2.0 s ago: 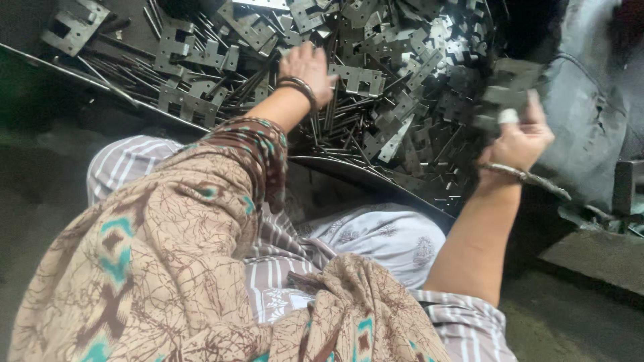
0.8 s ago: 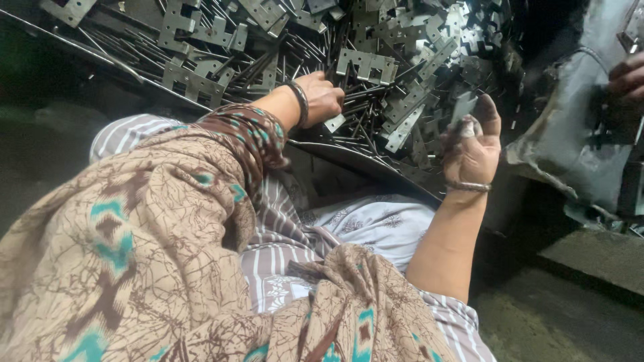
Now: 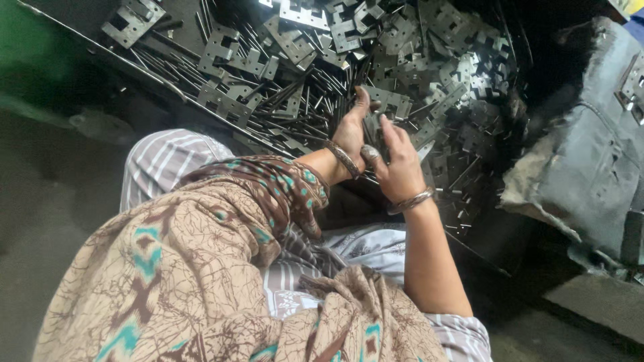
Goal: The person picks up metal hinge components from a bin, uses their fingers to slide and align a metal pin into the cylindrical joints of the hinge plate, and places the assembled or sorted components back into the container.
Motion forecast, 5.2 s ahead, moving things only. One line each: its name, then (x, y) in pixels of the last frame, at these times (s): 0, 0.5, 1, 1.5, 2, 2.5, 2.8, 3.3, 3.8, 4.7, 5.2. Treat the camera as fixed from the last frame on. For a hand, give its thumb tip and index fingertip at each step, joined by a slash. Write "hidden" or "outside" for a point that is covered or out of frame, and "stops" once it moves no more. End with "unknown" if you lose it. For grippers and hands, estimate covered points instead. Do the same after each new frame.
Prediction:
notched steel hinge plate: (370, 129) (531, 111) (609, 151) (609, 151) (609, 151) (609, 151) (609, 151) hidden hidden hidden hidden
dark steel hinge plate: (375, 131) (531, 111) (609, 151) (609, 151) (609, 151) (609, 151) (609, 151) hidden hidden hidden hidden
notched steel hinge plate: hidden hidden (341, 63) (333, 61) (335, 112) (372, 131) (393, 123) (509, 148) (609, 153) (603, 167) hidden
dark steel hinge plate: hidden hidden hidden (441, 121) (449, 154) (425, 124) (404, 120) (509, 148) (609, 153) (603, 167) hidden
notched steel hinge plate: (387, 101) (387, 101) (387, 101) (387, 101) (387, 101) (387, 101) (387, 101) (417, 79) (501, 101) (401, 96) (366, 95)
dark steel hinge plate: hidden hidden hidden hidden hidden hidden hidden hidden hidden (415, 74) (446, 167)
left hand: (361, 91)/(389, 106) (322, 56)/(295, 29) (338, 91)/(325, 75) (341, 30)/(345, 34) (316, 115)/(323, 111) (374, 90)/(395, 102) (397, 101)/(385, 105) (361, 102)/(353, 82) (357, 122)/(369, 114) (340, 134)/(339, 130) (349, 113)/(347, 101)
right hand: (383, 145)/(388, 118) (519, 146)/(532, 125) (540, 140)/(565, 117) (424, 132)/(447, 118) (469, 150)/(478, 140) (412, 136)/(436, 101) (406, 145)/(416, 114) (496, 168)/(521, 146) (587, 162)/(617, 136) (434, 91)/(435, 87) (453, 160)/(460, 152)

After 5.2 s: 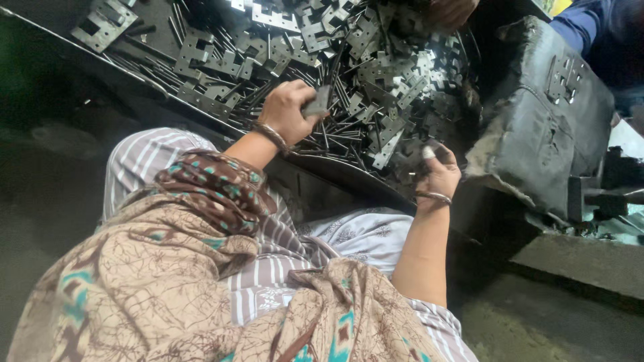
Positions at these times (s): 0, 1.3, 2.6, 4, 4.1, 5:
notched steel hinge plate: (318, 102) (553, 151) (553, 151) hidden hidden hidden
dark steel hinge plate: (411, 161) (553, 151) (553, 151) hidden hidden hidden
notched steel hinge plate: hidden (366, 95) (337, 147) (552, 143) (552, 143) hidden
dark steel hinge plate: hidden hidden (366, 131) (552, 143) (552, 143) hidden
notched steel hinge plate: hidden hidden hidden hidden (304, 89) (311, 118)
left hand: (317, 115)/(313, 103) (345, 113)/(353, 109) (328, 98)/(348, 113) (281, 117)/(286, 100) (294, 108)/(298, 101) (307, 124)/(299, 117)
right hand: (420, 153)/(426, 144) (502, 124)/(524, 102) (355, 134)/(360, 115) (579, 159)/(592, 154) (571, 149)/(576, 154) (409, 127)/(415, 116)

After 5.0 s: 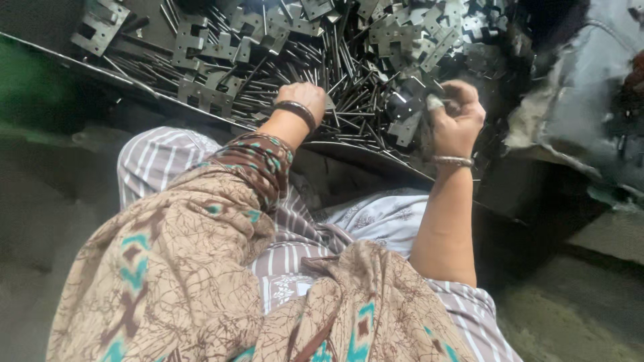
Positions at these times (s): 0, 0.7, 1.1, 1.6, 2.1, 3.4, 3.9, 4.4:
notched steel hinge plate: (325, 102) (341, 113) (387, 117) (414, 111) (445, 112) hidden hidden (630, 114)
dark steel hinge plate: (428, 98) (371, 109) (387, 117) (414, 111) (445, 112) hidden hidden (630, 114)
notched steel hinge plate: (205, 96) (205, 96) (205, 96) (240, 91) (261, 88) (301, 53) (304, 78) (366, 114)
dark steel hinge plate: hidden hidden hidden hidden hidden (422, 118) (450, 124) (363, 118)
left hand: (322, 108)/(312, 101) (327, 80)/(354, 82) (318, 98)/(317, 85) (214, 102)/(224, 72) (244, 97)/(242, 72) (308, 71)/(308, 55) (291, 88)/(295, 83) (338, 94)/(365, 103)
right hand: (434, 102)/(441, 89) (379, 126)/(390, 87) (399, 137)/(398, 108) (431, 134)/(424, 109) (457, 131)/(453, 105) (426, 121)/(429, 107) (463, 112)/(469, 109) (371, 142)/(388, 97)

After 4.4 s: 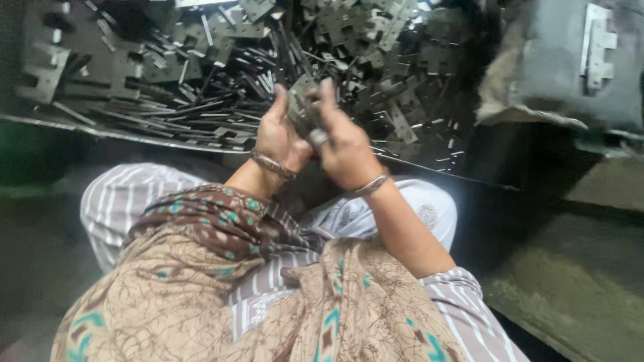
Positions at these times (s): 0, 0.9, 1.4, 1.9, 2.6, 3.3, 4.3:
notched steel hinge plate: (304, 106) (610, 52) (643, 55) stops
dark steel hinge plate: (309, 109) (609, 52) (643, 55) stops
notched steel hinge plate: (295, 99) (299, 98) (291, 89) (201, 68) (297, 115) (311, 119) (590, 15)
dark steel hinge plate: hidden hidden (385, 102) (387, 91) (407, 107) (313, 122) (591, 15)
left hand: (283, 88)/(313, 91) (281, 136)/(289, 117) (287, 114)/(287, 94) (203, 54)/(222, 42) (277, 122)/(292, 115) (311, 78)/(330, 92) (268, 74)/(268, 67)
right hand: (327, 131)/(331, 81) (619, 51)/(633, 32) (384, 108)/(390, 67) (400, 85)/(403, 76) (424, 92)/(419, 90) (327, 141)/(322, 99) (565, 63)/(617, 6)

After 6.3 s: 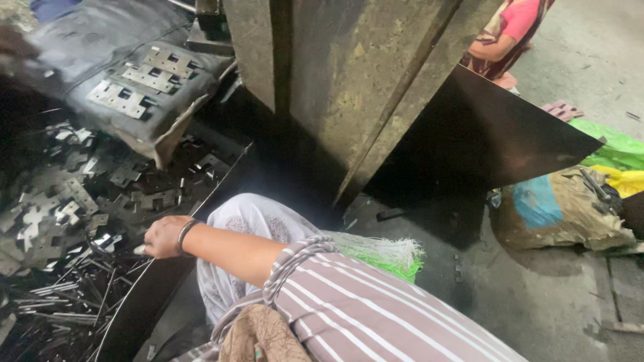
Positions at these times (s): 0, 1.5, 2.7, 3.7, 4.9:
notched steel hinge plate: hidden outside outside (94, 329) (25, 143)
dark steel hinge plate: hidden (206, 167) (171, 199) (97, 325) (25, 143)
left hand: (89, 329)/(65, 334) (67, 349)/(63, 352) (58, 336)/(44, 331) (39, 333)/(83, 301) outside
right hand: (139, 251)/(154, 249) (199, 175)/(200, 165) (174, 211)/(174, 198) (104, 339)/(53, 347) (108, 206)/(74, 200)

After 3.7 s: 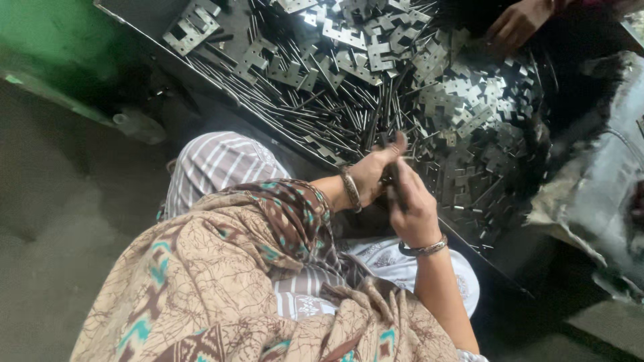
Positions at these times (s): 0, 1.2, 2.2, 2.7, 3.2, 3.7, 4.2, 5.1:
notched steel hinge plate: (390, 173) outside outside outside hidden hidden hidden hidden
dark steel hinge plate: (394, 176) outside outside outside hidden hidden hidden hidden
notched steel hinge plate: hidden hidden (378, 123) (367, 134) (368, 124) (396, 144) (389, 116) (470, 171)
dark steel hinge plate: hidden hidden (455, 154) (462, 168) (447, 157) (454, 165) (460, 160) (470, 171)
left hand: (395, 132)/(406, 153) (316, 89)/(294, 64) (383, 87)/(397, 115) (382, 124)/(392, 131) (383, 112)/(382, 108) (382, 151)/(383, 144) (377, 121)/(381, 115) (352, 74)/(354, 49)
right hand: (390, 190)/(398, 158) (486, 166)/(497, 141) (451, 161)/(458, 144) (494, 179)/(480, 177) (436, 172)/(451, 159) (453, 172)/(460, 162) (457, 172)/(467, 160) (481, 185)/(482, 160)

